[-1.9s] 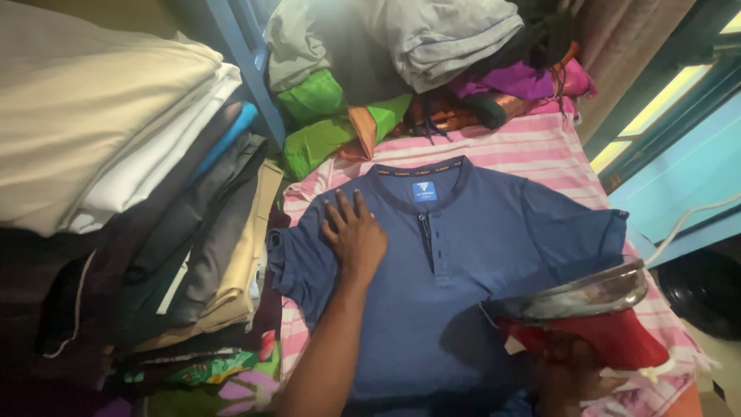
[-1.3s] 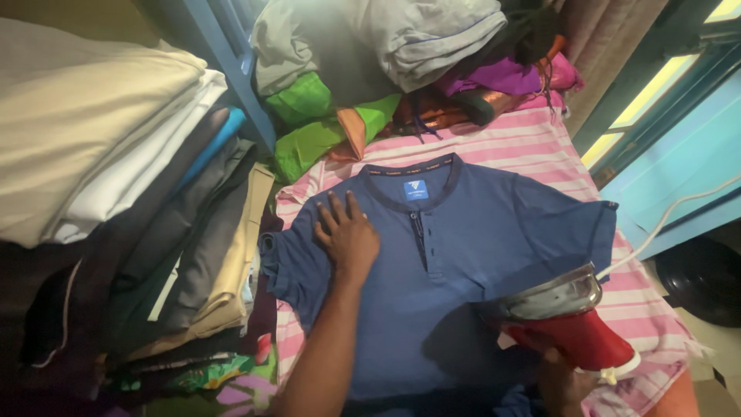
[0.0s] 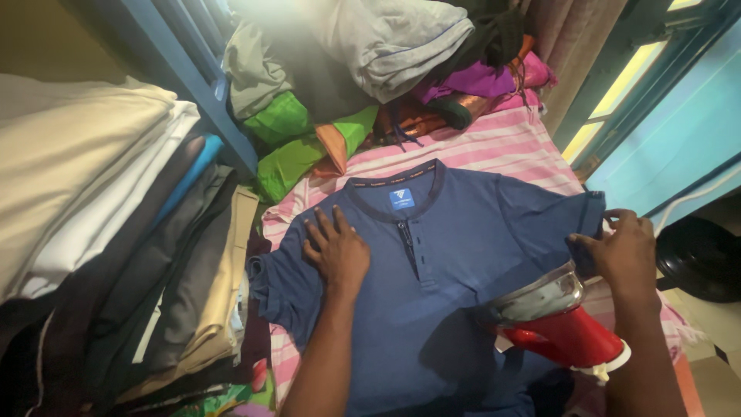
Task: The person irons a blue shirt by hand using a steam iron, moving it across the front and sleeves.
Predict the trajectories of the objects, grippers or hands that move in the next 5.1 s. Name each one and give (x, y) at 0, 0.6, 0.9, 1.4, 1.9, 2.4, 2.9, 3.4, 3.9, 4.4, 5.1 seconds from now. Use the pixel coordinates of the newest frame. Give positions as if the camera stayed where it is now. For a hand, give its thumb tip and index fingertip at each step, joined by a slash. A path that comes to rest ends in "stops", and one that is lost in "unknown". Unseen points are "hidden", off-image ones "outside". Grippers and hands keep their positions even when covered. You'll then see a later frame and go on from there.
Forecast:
left hand: (354, 231)/(333, 206) (355, 230)/(333, 205) (355, 230)/(334, 205) (354, 230)/(332, 206) (361, 229)/(346, 209) (458, 206)/(445, 196) (444, 208)/(439, 203) (446, 215)/(434, 205) (452, 212)/(434, 201) (481, 248)/(438, 200) (491, 239)/(492, 229)
right hand: (571, 240)/(614, 217) (568, 232)/(577, 210) (562, 226)/(557, 194) (481, 226)/(462, 198) (515, 221)/(517, 188) (505, 233)/(510, 181) (506, 237)/(501, 191) (485, 219)/(492, 177) (519, 256)/(513, 198) (514, 261)/(514, 200) (522, 237)/(523, 195)

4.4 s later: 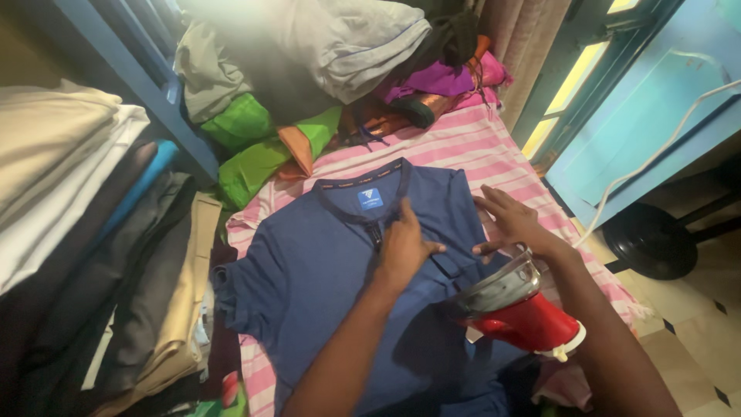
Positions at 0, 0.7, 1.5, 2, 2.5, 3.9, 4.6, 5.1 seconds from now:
red and white steam iron: (516, 306) (516, 306) (516, 306) (508, 305) (550, 285) (497, 262) (467, 268) (457, 268)
left hand: (445, 247)/(400, 201) (454, 238)/(454, 228) (443, 258)/(416, 199) (421, 238)/(409, 226) (418, 245)/(408, 228) (421, 259)/(428, 256) (390, 215)/(389, 218) (389, 217)/(386, 216)
right hand: (476, 258)/(474, 198) (483, 234)/(481, 193) (617, 372)/(589, 338) (498, 327)/(514, 305) (561, 305)/(574, 288) (517, 271)/(523, 256) (468, 252)/(482, 252) (452, 249)/(471, 245)

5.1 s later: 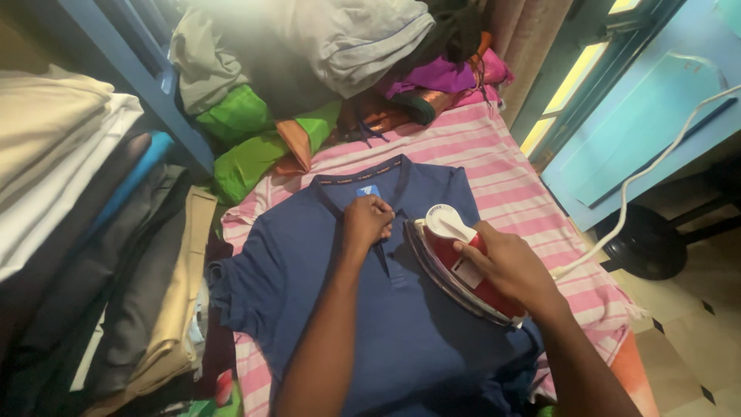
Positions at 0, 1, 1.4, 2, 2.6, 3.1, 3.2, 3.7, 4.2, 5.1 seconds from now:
red and white steam iron: (462, 264) (450, 248) (441, 240) (440, 235) (441, 236) (438, 231) (436, 231) (437, 229) (442, 234) (448, 254)
left hand: (391, 213)/(389, 212) (387, 211)/(387, 209) (385, 196)/(385, 200) (398, 188)/(396, 181) (380, 196)/(381, 196) (383, 212)/(383, 207) (380, 213)/(383, 208) (386, 211)/(383, 206) (386, 208)/(386, 208) (394, 212)/(390, 210)
right hand: (457, 245)/(475, 242) (439, 224)/(460, 222) (432, 215)/(452, 211) (432, 214)/(451, 210) (433, 211)/(454, 208) (430, 205)/(450, 202) (428, 204)/(447, 200) (431, 204)/(448, 199) (438, 208)/(456, 205) (445, 228)/(464, 226)

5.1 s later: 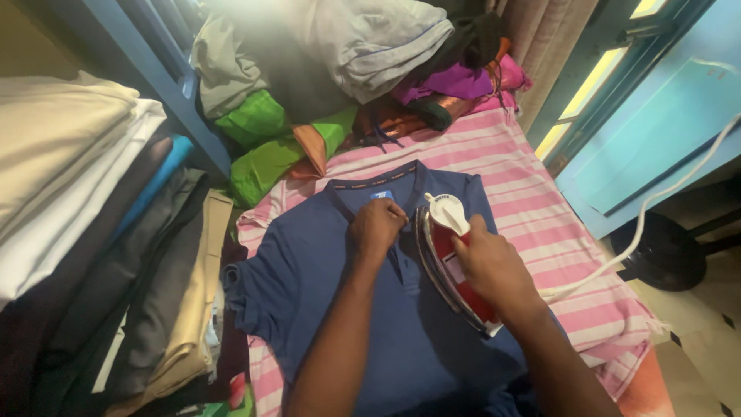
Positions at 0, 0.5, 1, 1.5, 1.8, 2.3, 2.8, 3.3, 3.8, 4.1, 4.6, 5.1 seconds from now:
red and white steam iron: (459, 264) (463, 270) (467, 268) (463, 258) (461, 252) (460, 242) (461, 240) (460, 238) (469, 239) (470, 236) (479, 242) (498, 250)
left hand: (404, 219)/(400, 217) (403, 218)/(397, 215) (408, 216)/(398, 215) (406, 216)/(397, 215) (408, 217)/(398, 217) (408, 215)/(399, 216) (412, 219)/(397, 215) (411, 217)/(399, 217) (414, 216)/(402, 215) (413, 218)/(403, 217) (432, 233)/(423, 214) (451, 256)/(421, 210)
right hand: (456, 237)/(476, 235) (460, 248)/(477, 243) (459, 247)/(468, 240) (454, 236)/(460, 230) (448, 221)/(464, 222) (453, 219)/(470, 215) (454, 212)/(471, 214) (452, 210)/(472, 208) (461, 216)/(473, 211) (465, 213)/(475, 201) (476, 215)/(491, 197) (495, 230)/(505, 223)

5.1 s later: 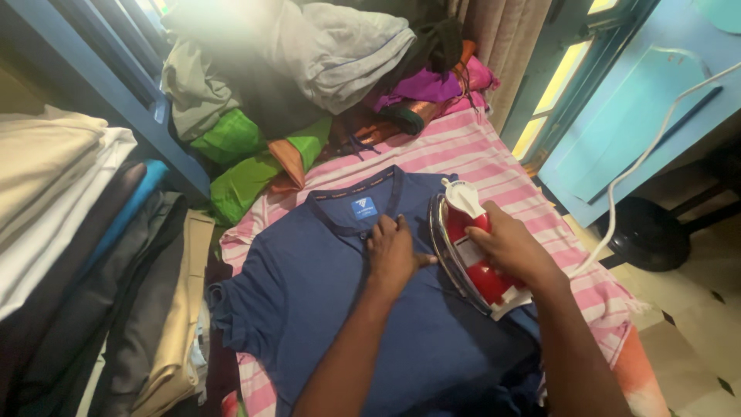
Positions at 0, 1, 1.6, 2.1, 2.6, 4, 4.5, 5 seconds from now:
red and white steam iron: (476, 248) (478, 219) (483, 212) (485, 219) (497, 237) (503, 257) (501, 261) (496, 273)
left hand: (432, 257)/(400, 214) (436, 260)/(396, 214) (458, 264)/(429, 211) (457, 271)/(419, 210) (456, 273)/(417, 210) (443, 291)/(409, 214) (429, 292)/(408, 215) (433, 258)/(411, 217)
right hand: (470, 229)/(481, 221) (474, 191)/(493, 189) (487, 193)/(491, 174) (490, 200)/(494, 179) (511, 216)/(507, 205) (501, 242)/(527, 236) (493, 254)/(516, 243) (493, 278)/(510, 251)

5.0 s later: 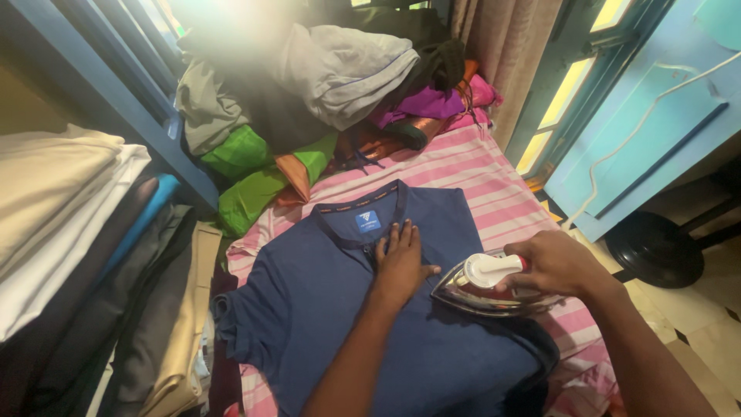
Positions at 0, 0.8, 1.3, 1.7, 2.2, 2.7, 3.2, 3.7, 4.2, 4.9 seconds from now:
red and white steam iron: (498, 286) (497, 298) (496, 304) (498, 302) (496, 301) (497, 297) (495, 298) (495, 299) (494, 301) (499, 291)
left hand: (436, 270)/(414, 229) (428, 266)/(416, 226) (427, 265)/(415, 225) (419, 300)/(414, 293) (457, 399)/(445, 390) (438, 413)/(425, 405) (415, 314)/(414, 308) (419, 248)/(410, 243) stops
right hand: (495, 291)/(512, 263) (498, 297)/(516, 275) (496, 308)/(500, 276) (493, 297)/(522, 285) (489, 296)/(517, 283) (485, 290)/(517, 285) (485, 292)/(516, 282) (489, 294)/(520, 281) (492, 304)/(514, 279) (494, 274)/(532, 283)

